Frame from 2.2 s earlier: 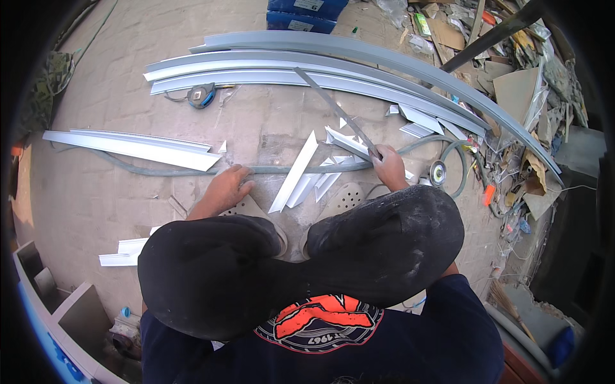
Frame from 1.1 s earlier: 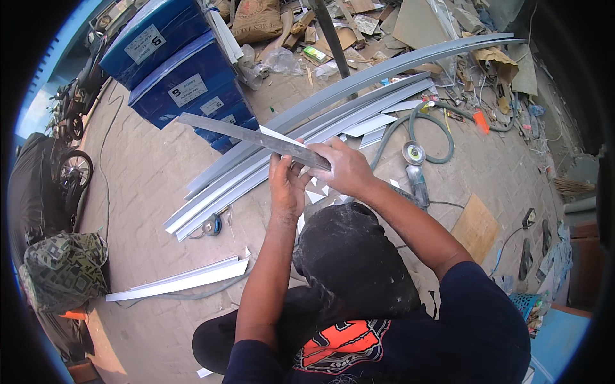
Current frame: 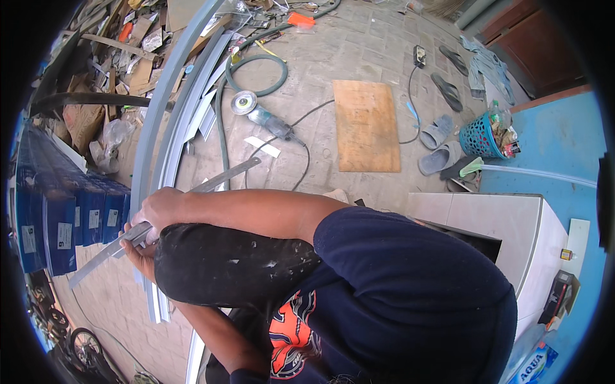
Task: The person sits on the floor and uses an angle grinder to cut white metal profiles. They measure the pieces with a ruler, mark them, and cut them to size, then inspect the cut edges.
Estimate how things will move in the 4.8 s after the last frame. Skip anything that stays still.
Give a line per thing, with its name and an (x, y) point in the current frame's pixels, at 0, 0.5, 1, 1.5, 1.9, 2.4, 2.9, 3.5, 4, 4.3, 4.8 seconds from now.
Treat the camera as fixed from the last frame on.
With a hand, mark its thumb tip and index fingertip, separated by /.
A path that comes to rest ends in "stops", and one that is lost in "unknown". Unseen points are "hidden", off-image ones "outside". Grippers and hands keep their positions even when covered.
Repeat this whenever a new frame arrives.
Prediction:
long steel ruler: (165, 211) (175, 202) (185, 200) (234, 188) (214, 178) (143, 162) (129, 108) (116, 122) (124, 201) (120, 235) (123, 245)
short white mitred profile: (137, 228) (136, 235) (133, 240) (103, 245) (124, 246) (118, 245) (107, 203) (129, 248) (97, 263) (102, 268) (109, 277)
left hand: (119, 243)/(127, 224) (119, 243)/(124, 228) (113, 253)/(116, 246) (63, 267)/(67, 254) (89, 286)/(90, 259) (98, 293)/(95, 265) (128, 225)/(129, 218) (139, 195)/(105, 192) (85, 302)/(71, 276) (107, 314)/(92, 289) (107, 320)/(97, 298)
right hand: (155, 246)/(138, 225) (159, 235)/(154, 215) (175, 218)/(170, 200) (230, 199)/(236, 184) (211, 191)/(215, 175) (144, 182)/(142, 178) (121, 128)/(130, 130) (118, 147)/(122, 144) (149, 196)/(126, 182) (149, 203)/(122, 203) (150, 209)/(121, 213)

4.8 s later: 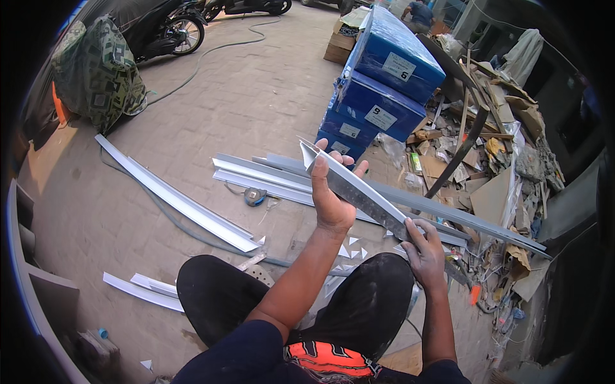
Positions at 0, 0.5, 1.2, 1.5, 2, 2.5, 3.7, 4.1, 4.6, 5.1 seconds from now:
long steel ruler: (396, 226) (400, 245) (406, 263) (404, 261) (412, 272) (403, 265) (390, 270) (401, 273) (401, 269) (401, 268)
short white mitred profile: (356, 182) (364, 202) (379, 210) (378, 212) (386, 231) (376, 227) (347, 208) (374, 227) (370, 225) (369, 223)
left hand: (313, 156)/(327, 145) (333, 171)/(315, 163) (365, 206)/(335, 176) (361, 206)/(337, 178) (326, 186)/(313, 177) (328, 190)/(314, 179) (324, 175)/(312, 169) (333, 186)/(319, 177) (328, 188)/(314, 177) (327, 187)/(315, 177)
right hand: (403, 245)/(408, 220) (412, 263)/(416, 239) (409, 287)/(417, 267) (410, 286)/(415, 267) (438, 281)/(455, 256) outside/(498, 373) (414, 254)/(419, 253) (428, 259)/(425, 254) (420, 256)/(421, 250) (418, 257)/(418, 252)

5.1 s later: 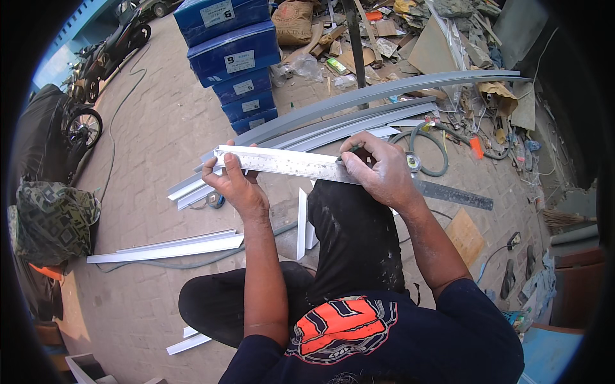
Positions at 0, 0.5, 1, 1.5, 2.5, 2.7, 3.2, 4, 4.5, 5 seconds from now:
short green pencil: (348, 153) (348, 154) (349, 154) (349, 154) (333, 148) (332, 148) (331, 149) (335, 145) (347, 138) (366, 150)
right hand: (349, 155)/(349, 149) (349, 156)/(348, 150) (349, 156)/(349, 149) (350, 155)/(349, 149) (332, 151)/(331, 145) (333, 151)/(332, 146) (332, 153)/(330, 147) (336, 147)/(332, 143) (345, 141)/(343, 137) (365, 164)/(365, 141)

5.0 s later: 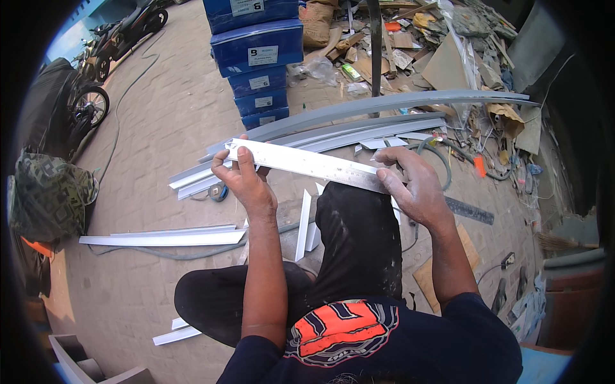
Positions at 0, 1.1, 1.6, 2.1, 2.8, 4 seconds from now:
long steel ruler: (368, 179) (362, 135) (371, 171) (347, 176) stops
short white mitred profile: (304, 156) (288, 170) (220, 179) (237, 170) (204, 165) (270, 56)
short green pencil: (382, 158) (391, 115) (368, 165) hidden hidden hidden
left hand: (240, 149)/(226, 149) (286, 158)/(289, 181) (219, 170)/(220, 184) (239, 164)/(232, 171) (203, 155)/(205, 164) (238, 40)/(269, 42)
right hand: (380, 172)/(382, 149) (400, 149)/(386, 124) (362, 174)/(366, 166) (371, 222)/(367, 215) (259, 247)/(250, 248) (324, 125)/(314, 94)

